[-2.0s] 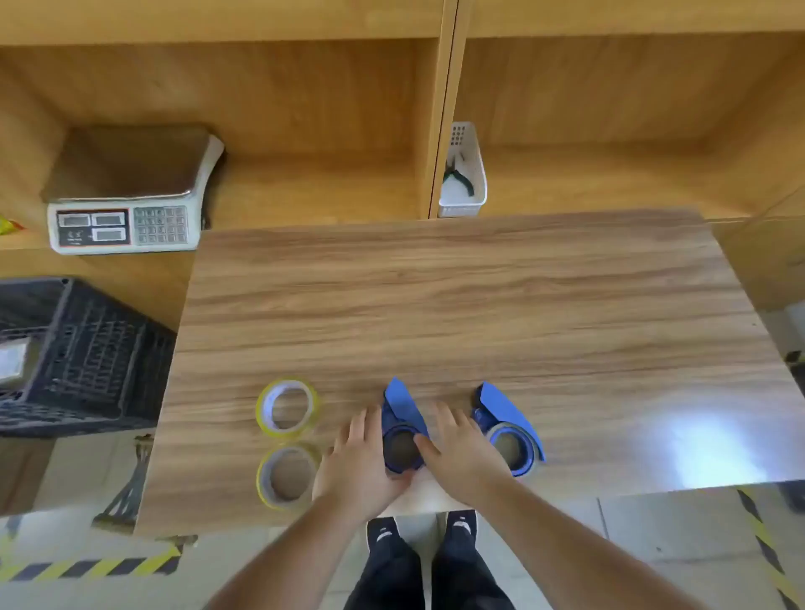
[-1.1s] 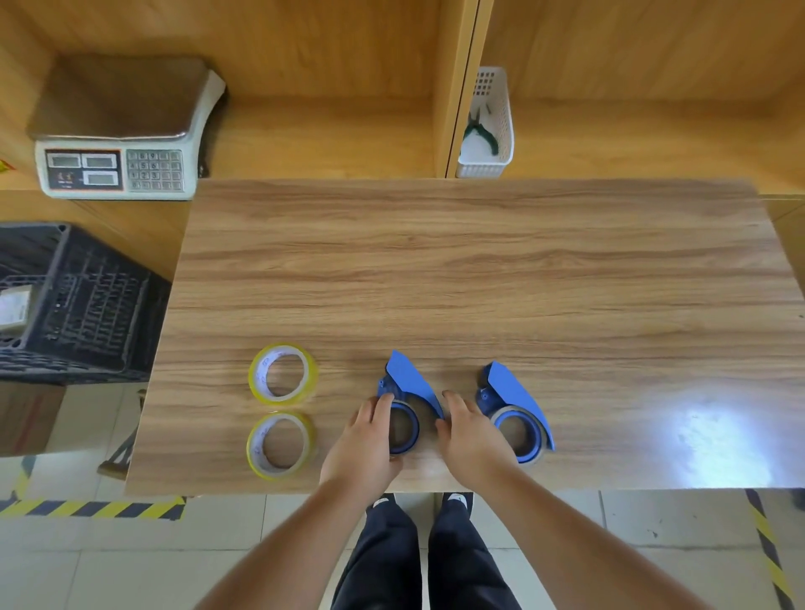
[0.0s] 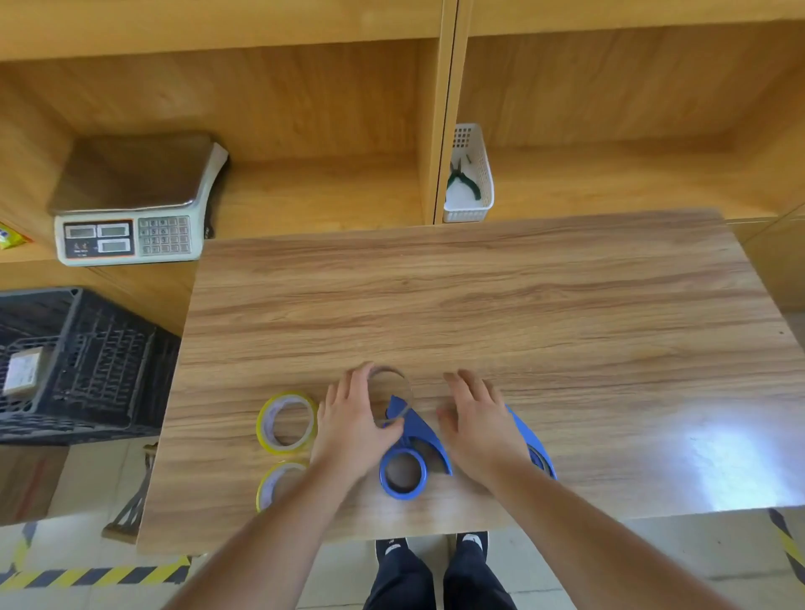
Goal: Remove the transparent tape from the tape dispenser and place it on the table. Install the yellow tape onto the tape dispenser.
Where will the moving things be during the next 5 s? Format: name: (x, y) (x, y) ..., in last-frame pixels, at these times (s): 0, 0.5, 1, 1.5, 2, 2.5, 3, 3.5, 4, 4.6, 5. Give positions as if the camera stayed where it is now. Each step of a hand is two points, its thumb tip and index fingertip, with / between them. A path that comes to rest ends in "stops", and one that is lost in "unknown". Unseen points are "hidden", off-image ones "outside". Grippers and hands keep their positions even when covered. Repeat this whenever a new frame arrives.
transparent tape roll with red-printed core: (384, 394) (395, 353) stops
transparent tape roll with white core: (515, 468) (515, 468) (515, 468) (519, 468) (517, 474) (521, 479) (522, 442) (496, 348) (489, 341) stops
left hand: (401, 420)/(375, 364) (409, 369)/(386, 322) (437, 369)/(405, 319) (548, 501)/(498, 436) (539, 501)/(500, 440) (535, 509)/(505, 437) (538, 473)/(509, 401) (513, 371)/(484, 317) (504, 361)/(474, 312) (376, 399)/(335, 358) (317, 438)/(253, 405)
right hand: (446, 405)/(450, 370) (456, 376)/(468, 336) (505, 394)/(509, 370) (535, 453)/(529, 431) (547, 460)/(534, 435) (555, 456)/(541, 429) (558, 458)/(538, 427) (551, 405)/(553, 372) (541, 395)/(547, 363) (434, 409)/(435, 370) (396, 437)/(400, 394)

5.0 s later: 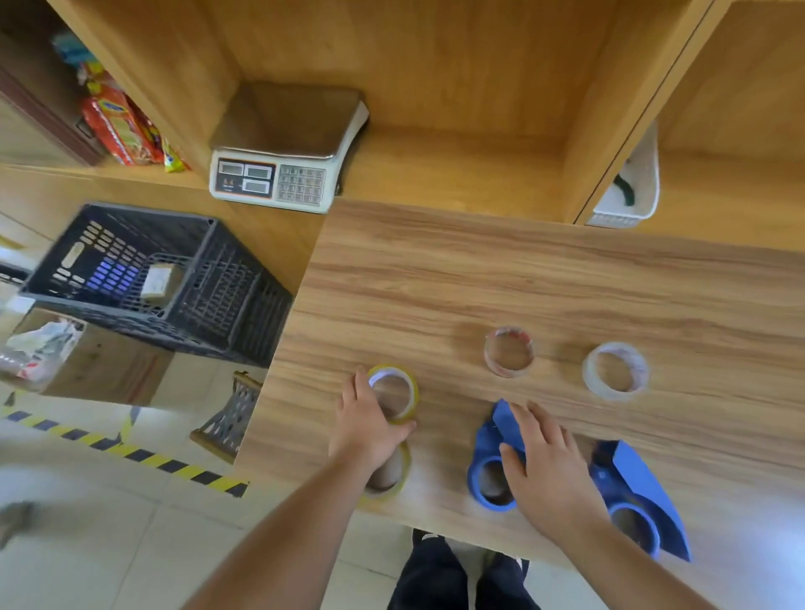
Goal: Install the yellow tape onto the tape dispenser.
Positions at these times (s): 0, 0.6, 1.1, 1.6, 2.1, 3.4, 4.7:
yellow tape roll: (390, 394) (434, 415) (497, 489) (503, 482) stops
yellow tape roll: (384, 468) (384, 468) (384, 468) (384, 468) (384, 468) (473, 460) (620, 525)
left hand: (416, 420)/(359, 368) (454, 452)/(416, 374) (520, 530)/(477, 448) (528, 515)/(482, 440) (457, 509)/(413, 453) (502, 508)/(452, 422) (672, 576)/(604, 491)
right hand: (508, 448)/(517, 403) (530, 454)/(533, 408) (549, 475)/(546, 431) (551, 487)/(549, 447) (540, 470)/(544, 428) (589, 498)/(597, 462) (704, 530)/(694, 496)

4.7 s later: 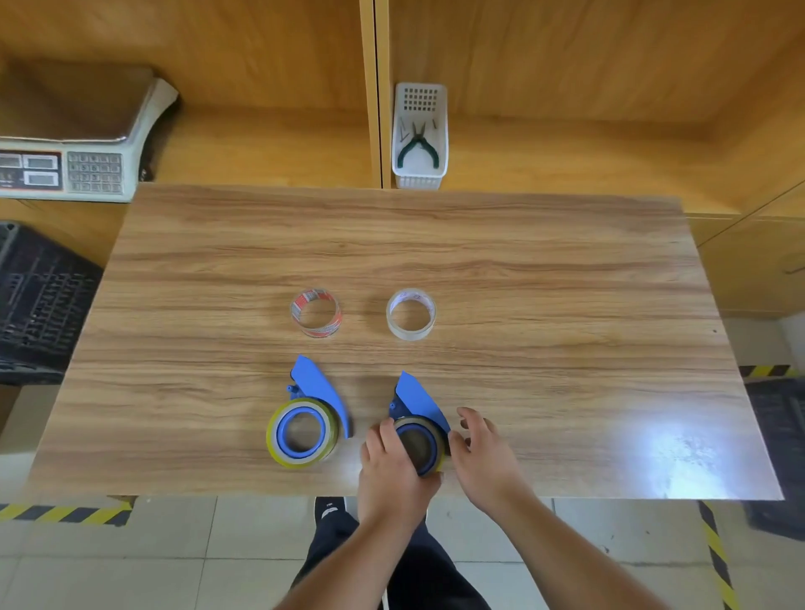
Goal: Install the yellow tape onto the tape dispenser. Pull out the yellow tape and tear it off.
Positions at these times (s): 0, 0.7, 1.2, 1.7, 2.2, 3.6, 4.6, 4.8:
blue tape dispenser: (312, 406) (312, 406) (309, 406) (304, 413) (307, 389) (329, 376) (274, 482) (284, 475)
yellow tape roll: (302, 433) (302, 433) (304, 432) (298, 439) (294, 421) (348, 469) (330, 560) (336, 560)
left hand: (442, 474)/(392, 418) (296, 461)/(264, 426) (288, 426)/(270, 402) (282, 432)/(282, 419) (274, 413)/(269, 394) (250, 467)/(281, 426) (275, 433)/(282, 449) (282, 387)/(295, 400)
right hand: (456, 430)/(460, 405) (354, 413)/(362, 380) (313, 415)/(339, 380) (302, 433)/(322, 408) (307, 416)/(306, 384) (342, 459)/(301, 423) (315, 542)/(263, 499) (316, 546)/(245, 502)

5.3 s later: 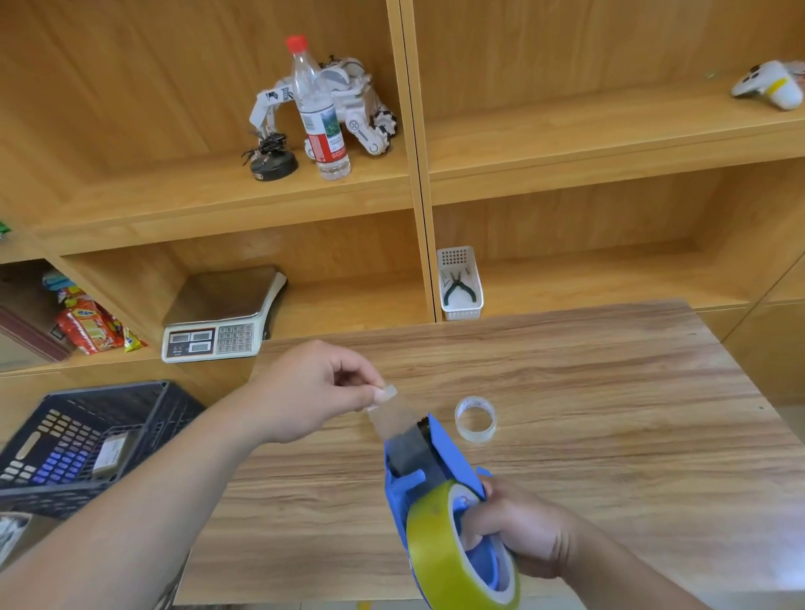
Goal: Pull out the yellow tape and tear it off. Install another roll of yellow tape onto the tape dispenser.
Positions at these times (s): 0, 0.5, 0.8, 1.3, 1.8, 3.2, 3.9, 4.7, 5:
blue tape dispenser: (431, 493) (407, 504) (402, 509) (397, 494) (393, 518) (389, 513) (402, 520) stops
blue tape dispenser: (484, 475) (484, 475) (484, 475) (484, 475) (484, 475) (484, 475) (492, 498) (513, 463) (519, 425)
yellow tape roll: (462, 551) (446, 559) (440, 562) (403, 539) (390, 550) (385, 539) (392, 546) stops
yellow tape roll: (504, 540) (504, 540) (504, 540) (504, 540) (504, 540) (504, 540) (497, 541) (511, 511) (505, 465)
left hand: (387, 390)/(385, 396) (386, 448)/(403, 452) (393, 464)/(408, 462) (361, 450)/(367, 452) (373, 534)/(371, 522) (378, 531)/(372, 513) (489, 533)/(466, 518) (498, 493)/(488, 484) (495, 459)/(475, 449)
right hand: (465, 548)/(433, 530) (456, 552)/(440, 538) (444, 558)/(421, 545) (411, 544)/(406, 535) (402, 559)/(402, 541) (406, 525)/(425, 488) (505, 535)/(521, 501) (521, 502)/(511, 483) (513, 460)/(510, 457)

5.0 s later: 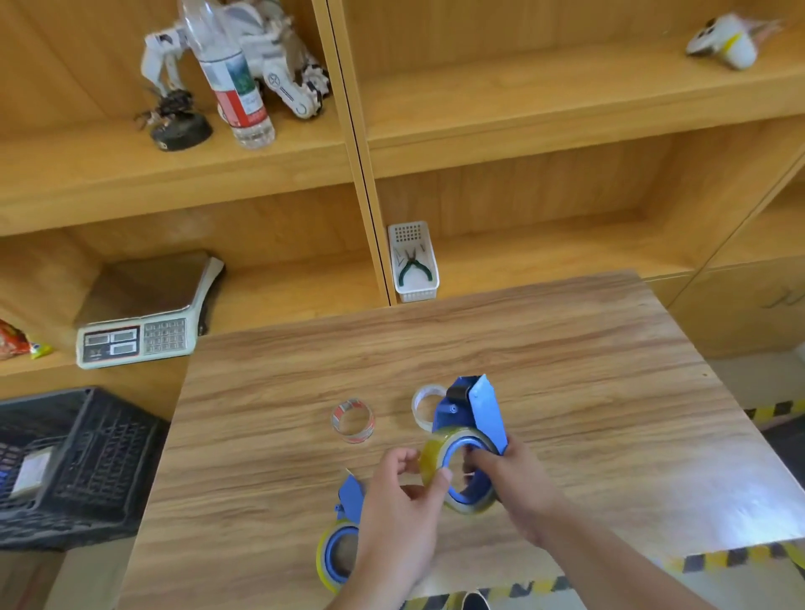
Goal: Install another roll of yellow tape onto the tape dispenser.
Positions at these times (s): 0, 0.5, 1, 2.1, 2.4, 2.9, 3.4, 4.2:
blue tape dispenser: (470, 438) (448, 453) (424, 535) (433, 517) (432, 526) (443, 506) (458, 513) (438, 513)
yellow tape roll: (460, 469) (463, 507) (468, 570) (473, 586) (472, 591) (461, 566) (458, 547) (437, 541)
left hand: (448, 467)/(426, 458) (444, 484)/(446, 456) (451, 480)/(442, 488) (414, 433)/(405, 442) (405, 478)/(421, 479) (398, 446)/(406, 455) (423, 535)/(424, 524) (417, 548)/(411, 523)
right hand: (469, 461)/(465, 458) (450, 502)/(426, 488) (433, 550)/(419, 545) (460, 571)/(430, 555) (451, 577)/(424, 559) (451, 559)/(425, 531) (468, 544)/(460, 520) (450, 526)/(452, 501)

